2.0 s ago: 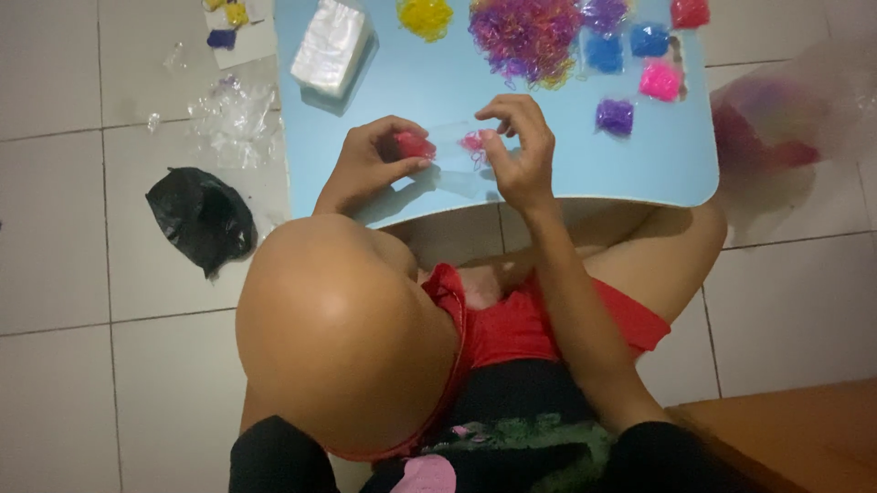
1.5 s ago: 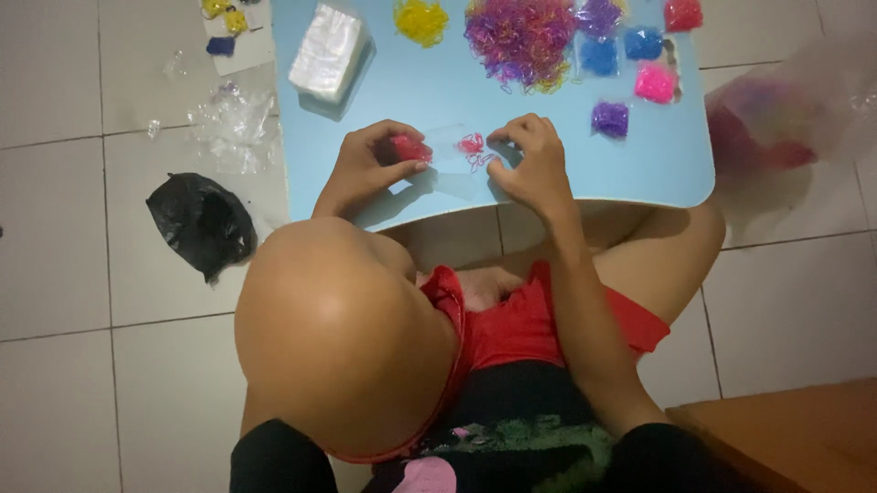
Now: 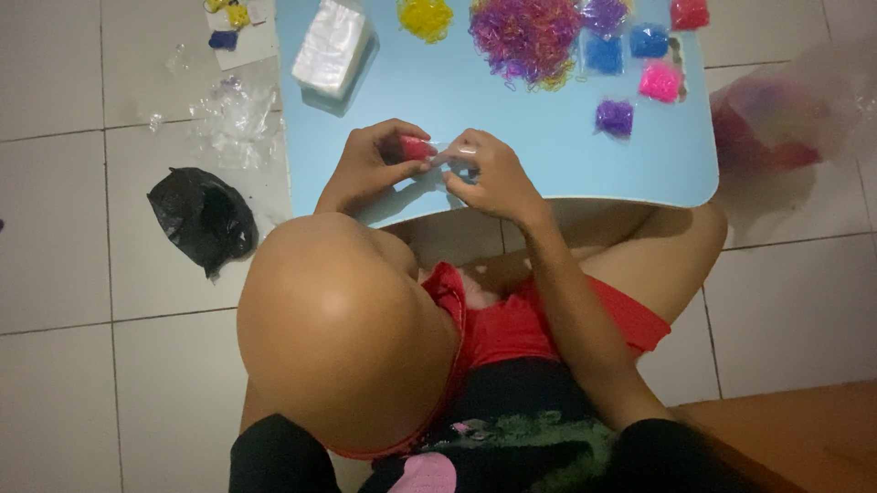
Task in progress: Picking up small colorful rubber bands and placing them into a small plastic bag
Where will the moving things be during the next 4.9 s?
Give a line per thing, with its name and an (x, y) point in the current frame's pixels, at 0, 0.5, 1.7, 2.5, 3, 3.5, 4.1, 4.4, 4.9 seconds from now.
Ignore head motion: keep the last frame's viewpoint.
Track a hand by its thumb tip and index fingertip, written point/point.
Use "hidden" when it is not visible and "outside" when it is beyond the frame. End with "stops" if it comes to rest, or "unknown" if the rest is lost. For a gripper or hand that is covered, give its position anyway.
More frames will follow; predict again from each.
right hand: (444, 173)/(438, 164) (432, 168)/(431, 160) (498, 131)/(495, 123) (486, 135)/(486, 133) (490, 132)/(490, 133) (488, 123)/(489, 121) (447, 174)/(441, 163) (446, 158)/(439, 155) (433, 157)/(425, 152)

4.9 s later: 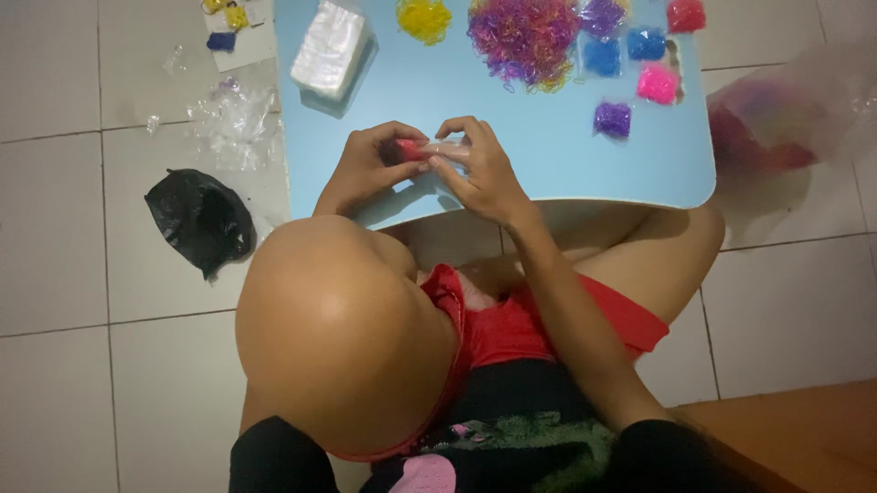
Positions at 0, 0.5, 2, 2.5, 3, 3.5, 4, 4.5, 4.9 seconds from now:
small clear plastic bag of red rubber bands: (419, 149) (421, 148) (417, 139) (410, 129) (414, 133) (415, 137) (424, 145) stops
left hand: (426, 173)/(425, 142) (427, 171)/(425, 141) (426, 165)/(423, 131) (422, 154)/(413, 115) (423, 154)/(417, 123) (424, 159)/(418, 128) (430, 169)/(427, 133) stops
right hand: (431, 159)/(424, 154) (438, 152)/(441, 158) (488, 138)/(487, 130) (474, 152)/(477, 151) (480, 143)/(479, 142) (482, 140)/(482, 140) (473, 128)/(473, 127) (446, 170)/(437, 164) (434, 161)/(435, 159)

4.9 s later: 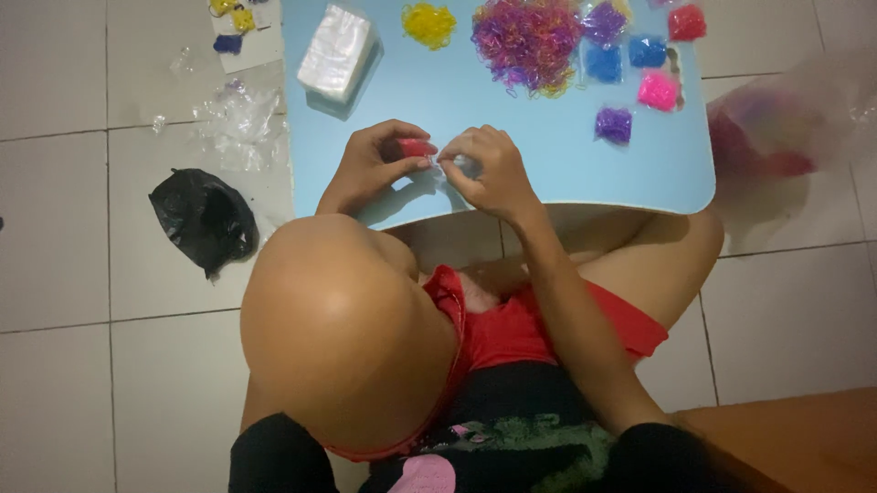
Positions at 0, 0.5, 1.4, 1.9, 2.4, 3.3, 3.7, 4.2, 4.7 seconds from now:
left hand: (431, 168)/(431, 137) (433, 174)/(432, 141) (430, 167)/(427, 136) (430, 175)/(430, 141) (426, 164)/(414, 122) (422, 156)/(413, 140) (429, 165)/(423, 137) (435, 171)/(426, 137) (426, 159)/(417, 134)
right hand: (438, 163)/(439, 161) (467, 175)/(444, 184) (438, 169)/(425, 154) (431, 166)/(421, 155) (421, 150)/(430, 144) (431, 158)/(434, 161) (434, 155)/(440, 162) (436, 152)/(441, 156) (509, 139)/(505, 123)

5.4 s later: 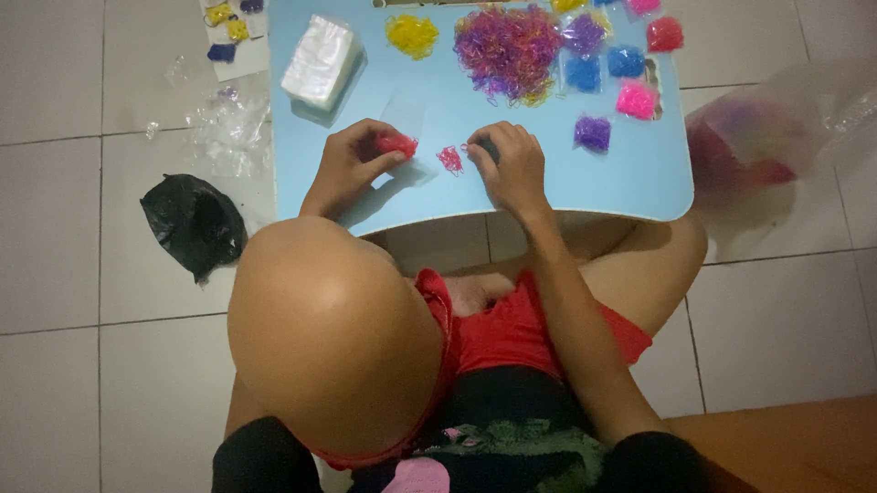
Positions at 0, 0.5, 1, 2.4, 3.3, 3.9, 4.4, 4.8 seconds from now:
small clear plastic bag of red rubber bands: (399, 136) (394, 136) (398, 135) (395, 149) stops
single small red rubber band: (465, 147) (465, 146) (466, 146) (418, 128) hidden hidden hidden hidden
right hand: (470, 144)/(470, 142) (474, 147)/(474, 140) (475, 146)/(472, 142) (438, 122)/(416, 129) (396, 165)/(403, 159) (408, 150)/(413, 162) (406, 171)/(396, 154) (411, 155)/(399, 146)

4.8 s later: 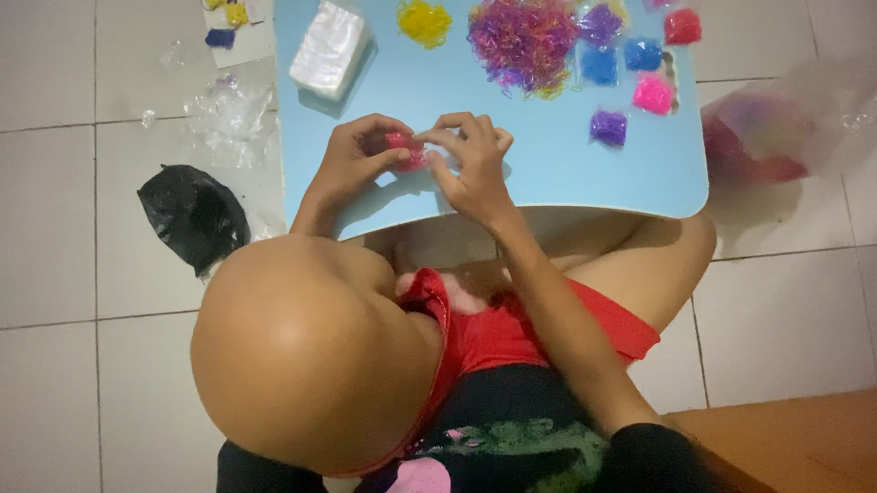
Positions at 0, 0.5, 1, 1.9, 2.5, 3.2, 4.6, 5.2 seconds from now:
small clear plastic bag of red rubber bands: (408, 149) (412, 153) (409, 159) (412, 138) (417, 145) (411, 148) (439, 116) (424, 110)
left hand: (412, 154)/(410, 131) (408, 150)/(412, 131) (408, 154)/(408, 132) (416, 158)/(406, 119) (416, 161)/(409, 124) (416, 165)/(409, 130) (197, 378)/(183, 365) (297, 396)/(283, 399)
right hand: (427, 152)/(415, 143) (437, 144)/(422, 145) (423, 159)/(419, 155) (482, 142)/(485, 142) (471, 125)/(474, 129) (433, 160)/(421, 154) (433, 94)/(470, 89) (427, 81)/(457, 86)

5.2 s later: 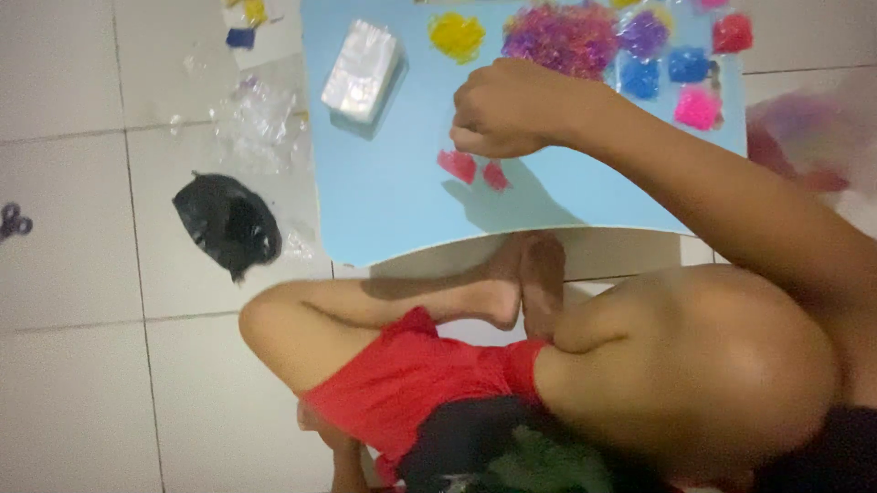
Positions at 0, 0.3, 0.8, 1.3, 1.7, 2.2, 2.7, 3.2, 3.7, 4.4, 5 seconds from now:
small clear plastic bag of red rubber bands: (458, 160) (486, 164) (477, 190) (445, 159) (439, 154) (442, 155) (462, 159) (472, 168) (470, 170) (472, 175) (475, 179)
left hand: (334, 418)/(322, 422) (325, 395)/(328, 398) (382, 259)/(364, 239) (440, 173)/(429, 153) (442, 166)/(431, 149) (444, 168)/(430, 147) (462, 174)/(455, 153) (471, 181)/(461, 160) (473, 182)/(462, 161) (481, 184)/(468, 157) (479, 187)/(471, 165)
right hand: (462, 134)/(490, 133) (504, 133)/(540, 139) (486, 175)/(508, 183) (493, 104)/(478, 94) (500, 178)/(500, 169) (495, 168)/(498, 166) (534, 118)/(530, 118) (537, 157)/(507, 154) (507, 173)/(482, 165) (495, 175)/(487, 169) (498, 188)/(477, 178)

